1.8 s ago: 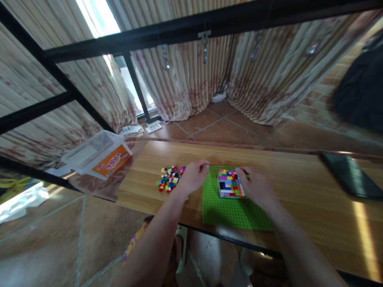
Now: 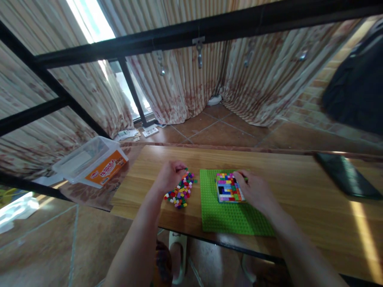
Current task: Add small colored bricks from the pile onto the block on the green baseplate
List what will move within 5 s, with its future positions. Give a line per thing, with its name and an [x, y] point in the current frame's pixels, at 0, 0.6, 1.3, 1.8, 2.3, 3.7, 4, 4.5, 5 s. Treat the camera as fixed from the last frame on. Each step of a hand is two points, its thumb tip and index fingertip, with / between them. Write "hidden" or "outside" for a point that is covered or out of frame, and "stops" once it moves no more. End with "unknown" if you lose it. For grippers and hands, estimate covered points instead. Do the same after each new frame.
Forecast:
small purple brick: hidden hidden hidden [191, 175] [216, 176] hidden hidden hidden hidden
left hand: [185, 172]/[187, 173] [189, 180]/[194, 180] [193, 180]/[199, 183] [195, 177]/[198, 178] [215, 177]/[221, 178] [226, 183]/[231, 173] [227, 183]/[231, 174] [184, 172]/[187, 174] [174, 182]/[178, 179]
right hand: [236, 173]/[233, 177] [235, 173]/[233, 177] [235, 172]/[233, 177] [235, 172]/[233, 176] [234, 171]/[232, 176] [229, 177]/[231, 170] [229, 178]/[230, 171] [229, 178]/[230, 172] [232, 175]/[231, 173]

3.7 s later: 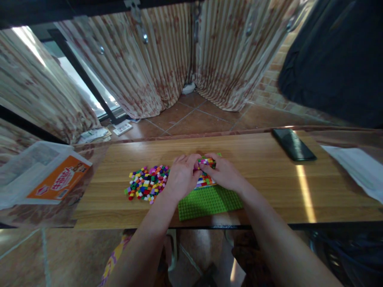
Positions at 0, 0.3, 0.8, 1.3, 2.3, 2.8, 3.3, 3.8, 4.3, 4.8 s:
left hand: [199, 171]/[202, 160] [199, 171]/[202, 161] [156, 167]/[160, 169] [147, 180]/[152, 176] [187, 173]/[194, 172] [195, 173]/[201, 171] [196, 172]/[199, 177] [197, 173]/[196, 170] [194, 172]/[193, 169] [151, 172]/[151, 176]
right hand: [201, 164]/[204, 157] [201, 165]/[203, 159] [201, 165]/[203, 159] [204, 162]/[204, 161] [206, 158]/[205, 163] [206, 158]/[204, 162] [203, 161]/[204, 160] [199, 166]/[204, 158] [199, 167]/[202, 159] [205, 188]/[198, 160]

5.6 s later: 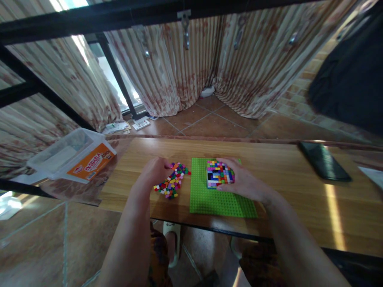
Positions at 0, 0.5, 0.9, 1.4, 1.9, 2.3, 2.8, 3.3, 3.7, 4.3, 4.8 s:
left hand: [172, 171]/[170, 175] [203, 170]/[209, 171] [207, 171]/[210, 172] [207, 171]/[210, 172] [208, 171]/[209, 173] [208, 171]/[210, 173] [208, 171]/[210, 173] [173, 165]/[176, 167] [168, 171]/[174, 170] [187, 167]/[189, 170] [215, 172]/[218, 174]

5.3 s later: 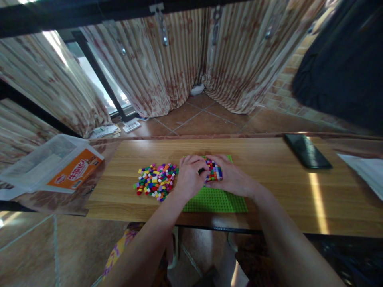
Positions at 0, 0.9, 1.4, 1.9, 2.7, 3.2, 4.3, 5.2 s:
left hand: [208, 171]/[209, 172] [208, 169]/[208, 172] [206, 170]/[206, 166] [179, 168]/[184, 167] [173, 173]/[176, 175] [197, 170]/[202, 170] [204, 171]/[207, 172] [205, 172]/[208, 174]

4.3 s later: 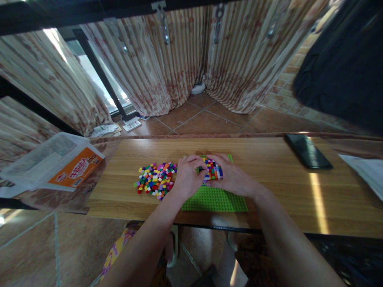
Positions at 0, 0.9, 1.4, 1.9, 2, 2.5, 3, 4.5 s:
small teal brick: [178, 170] [178, 170] [178, 170] [177, 170] [177, 170] [181, 165] [202, 169] hidden
left hand: [205, 171]/[207, 171] [205, 171]/[208, 173] [166, 165]/[172, 167] [174, 172]/[180, 173] [174, 173]/[180, 174] [182, 167]/[185, 168] [200, 172]/[205, 172] [203, 168]/[202, 170]

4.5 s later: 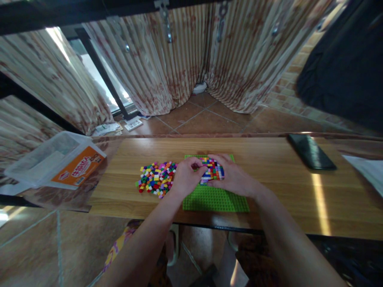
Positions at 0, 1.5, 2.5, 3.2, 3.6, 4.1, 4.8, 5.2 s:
small red brick: hidden [182, 171] [199, 169] hidden hidden hidden hidden hidden
left hand: [204, 168]/[204, 170] [179, 172]/[183, 175] [197, 172]/[200, 174] [200, 171]/[205, 174] [200, 171]/[206, 168] [202, 165]/[201, 166] [203, 166]/[202, 163] [198, 165]/[199, 162]

